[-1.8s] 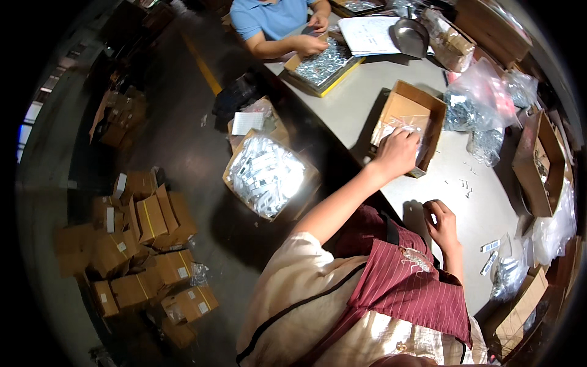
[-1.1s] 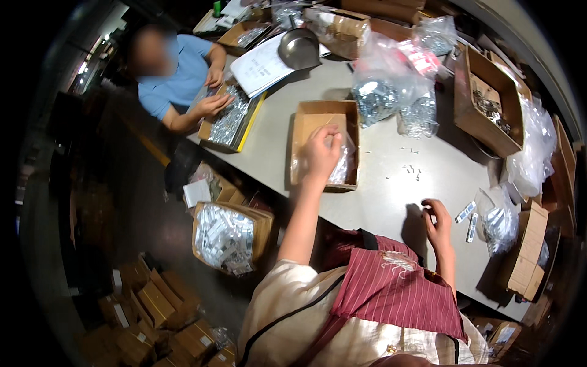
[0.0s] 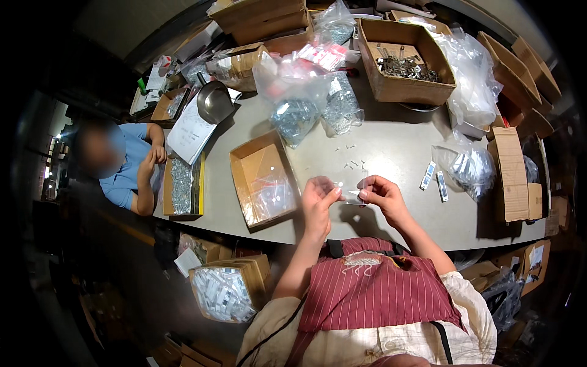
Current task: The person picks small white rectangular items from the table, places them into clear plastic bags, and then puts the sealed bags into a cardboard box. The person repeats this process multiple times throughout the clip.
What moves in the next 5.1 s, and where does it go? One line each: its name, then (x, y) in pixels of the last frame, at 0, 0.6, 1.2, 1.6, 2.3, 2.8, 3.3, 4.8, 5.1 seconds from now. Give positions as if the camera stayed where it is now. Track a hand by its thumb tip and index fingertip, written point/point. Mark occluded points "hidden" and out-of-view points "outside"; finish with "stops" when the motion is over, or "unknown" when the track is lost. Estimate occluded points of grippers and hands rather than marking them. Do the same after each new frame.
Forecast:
small clear zip bag: (349, 190) (356, 215) (348, 217) (360, 223) (357, 203) (347, 200) (366, 199) (380, 201) (380, 201)
left hand: (339, 189)/(329, 179) (362, 212)/(352, 215) (347, 210)/(347, 218) (357, 216)/(356, 221) (359, 214)/(357, 205) (352, 208)/(349, 189) (369, 208)/(372, 189) (384, 202)/(387, 191) (386, 204)/(387, 195)
right hand: (362, 191)/(362, 191) (359, 219)/(361, 221) (377, 199)/(384, 200) (365, 222)/(368, 218) (372, 209)/(367, 193) (369, 172)/(365, 164) (395, 194)/(396, 189) (393, 199)/(392, 194) (437, 180)/(443, 176)

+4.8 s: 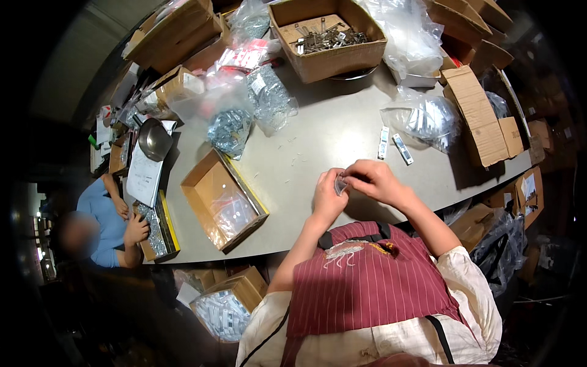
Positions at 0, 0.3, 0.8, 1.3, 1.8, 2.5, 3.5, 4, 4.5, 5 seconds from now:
small clear zip bag: (340, 184) (341, 184) (343, 183) (360, 167) (360, 168) (363, 151) (366, 149) (370, 155) (367, 154) (354, 149)
white rectangular piece: (383, 142) (383, 142) (371, 144) (367, 139) (369, 138) (369, 144) (368, 137) (373, 139) (373, 137) (363, 138)
white rectangular piece: (403, 149) (399, 142) (385, 137) (375, 140) (387, 143) (380, 152) (375, 139) (379, 140) (378, 138) (368, 137)
left hand: (345, 184)/(344, 172) (348, 185)/(346, 176) (349, 185)/(347, 177) (365, 167)/(366, 156) (364, 168)/(364, 157) (371, 151)/(364, 141) (373, 152)/(363, 143) (375, 153)/(369, 145) (376, 155)/(369, 147) (365, 152)/(362, 141)
right hand: (350, 180)/(349, 174) (397, 143)/(403, 137) (377, 135)/(392, 134) (371, 136)/(374, 133) (395, 176)/(407, 176) (380, 158)/(384, 153) (381, 153)/(385, 151) (385, 162)/(386, 154) (380, 143)/(384, 144) (369, 144)/(377, 130)

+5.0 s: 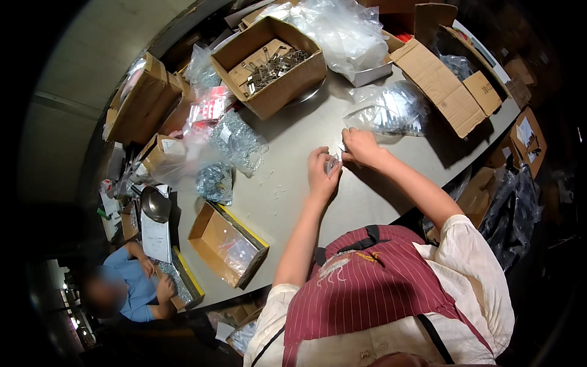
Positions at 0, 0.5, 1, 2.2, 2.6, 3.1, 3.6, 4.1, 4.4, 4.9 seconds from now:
small clear zip bag: (329, 165) (330, 183) (343, 198) (342, 220) (336, 218) (325, 233) (294, 250) (288, 305) (293, 323) (298, 325)
white rectangular piece: (337, 150) (337, 156) (331, 178) (340, 223) (334, 219) (321, 236) hidden hidden hidden hidden
white rectangular piece: (341, 148) (342, 155) (336, 174) (346, 220) (343, 218) (332, 232) hidden hidden hidden hidden
left hand: (341, 165)/(335, 155) (341, 178)/(338, 178) (346, 181)/(343, 174) (337, 228)/(330, 225) (321, 214)/(320, 208) (302, 222)/(304, 220) (288, 253)/(287, 253) (282, 307)/(282, 309) (287, 331)/(289, 331) (289, 334)/(291, 334)
right hand: (344, 154)/(348, 138) (343, 150)/(340, 137) (341, 173)/(336, 164) (357, 228)/(336, 213) (342, 217)/(337, 207) (327, 218)/(321, 213) (308, 245)/(293, 246) (295, 295)/(281, 299) (300, 310)/(289, 314) (308, 313)/(295, 315)

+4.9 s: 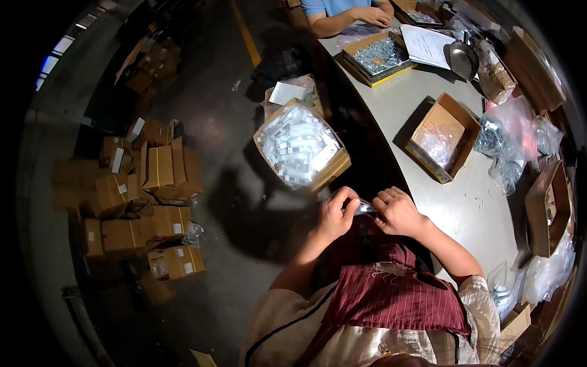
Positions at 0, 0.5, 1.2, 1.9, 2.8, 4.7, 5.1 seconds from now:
small clear zip bag: (364, 208) (294, 157) (294, 145) hidden hidden hidden hidden
small clear zip bag: hidden hidden hidden (444, 134) (466, 183) (453, 212) (456, 209)
left hand: (356, 199)/(353, 200) (303, 168)/(301, 159) (304, 151)/(275, 143) (441, 162)/(441, 150) (472, 174)/(467, 177) (445, 215)/(451, 210) (452, 216)/(455, 210)
right hand: (377, 220)/(378, 206) (400, 220)/(400, 212) (406, 228)/(405, 215) (424, 222)/(425, 208) (469, 198)/(470, 192) (472, 212)/(475, 206) (469, 217)/(472, 216)

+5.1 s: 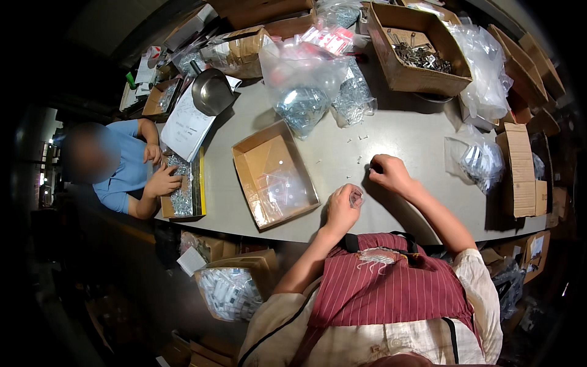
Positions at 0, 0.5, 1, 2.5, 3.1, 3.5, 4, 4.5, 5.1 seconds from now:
small clear zip bag: (354, 199) (355, 194) (350, 193) (334, 179) stops
small clear zip bag: hidden hidden hidden (273, 175) (363, 205) (356, 206) (359, 202) (366, 197) (362, 190)
left hand: (362, 199)/(358, 190) (362, 196)/(356, 186) (355, 195)/(351, 187) (269, 164)/(264, 164) (367, 200)/(367, 188) (357, 196)/(356, 195) (363, 203)/(361, 197) (370, 199)/(367, 192) (366, 197)/(361, 186)
right hand: (374, 174)/(375, 167) (365, 167)/(361, 159) (365, 189)/(363, 180) (365, 155)/(360, 149) (378, 209)/(372, 184) (379, 186)/(378, 176) (390, 176)/(389, 169) (378, 193)/(378, 186) (383, 166)/(387, 162)

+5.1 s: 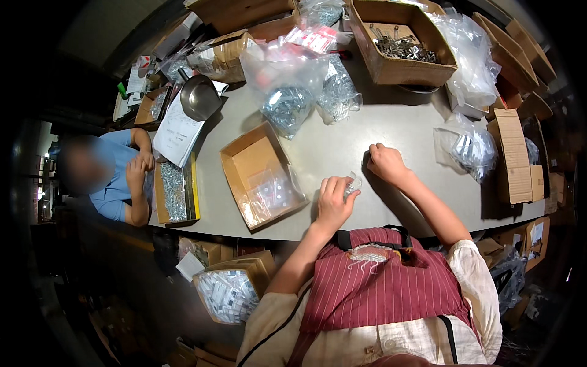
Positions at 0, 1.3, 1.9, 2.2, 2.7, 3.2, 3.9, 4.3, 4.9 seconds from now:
small clear zip bag: (352, 185) (317, 173) (314, 142) stops
small clear zip bag: hidden hidden (273, 185) (266, 179) (344, 190) (343, 201) (349, 201) (352, 195) (355, 204)
left hand: (357, 192)/(351, 181) (303, 161)/(304, 153) (267, 177)/(262, 177) (252, 171)/(252, 170) (333, 191)/(329, 188) (340, 204)/(341, 201) (347, 199)/(351, 197) (353, 209)/(358, 205) (360, 207)/(357, 208)
right hand: (373, 161)/(376, 156) (336, 165)/(332, 156) (349, 153)/(344, 144) (362, 152)/(358, 140) (348, 173)/(344, 164) (357, 142)/(346, 128) (379, 162)/(367, 150) (390, 158)/(386, 147) (390, 163)/(392, 157)

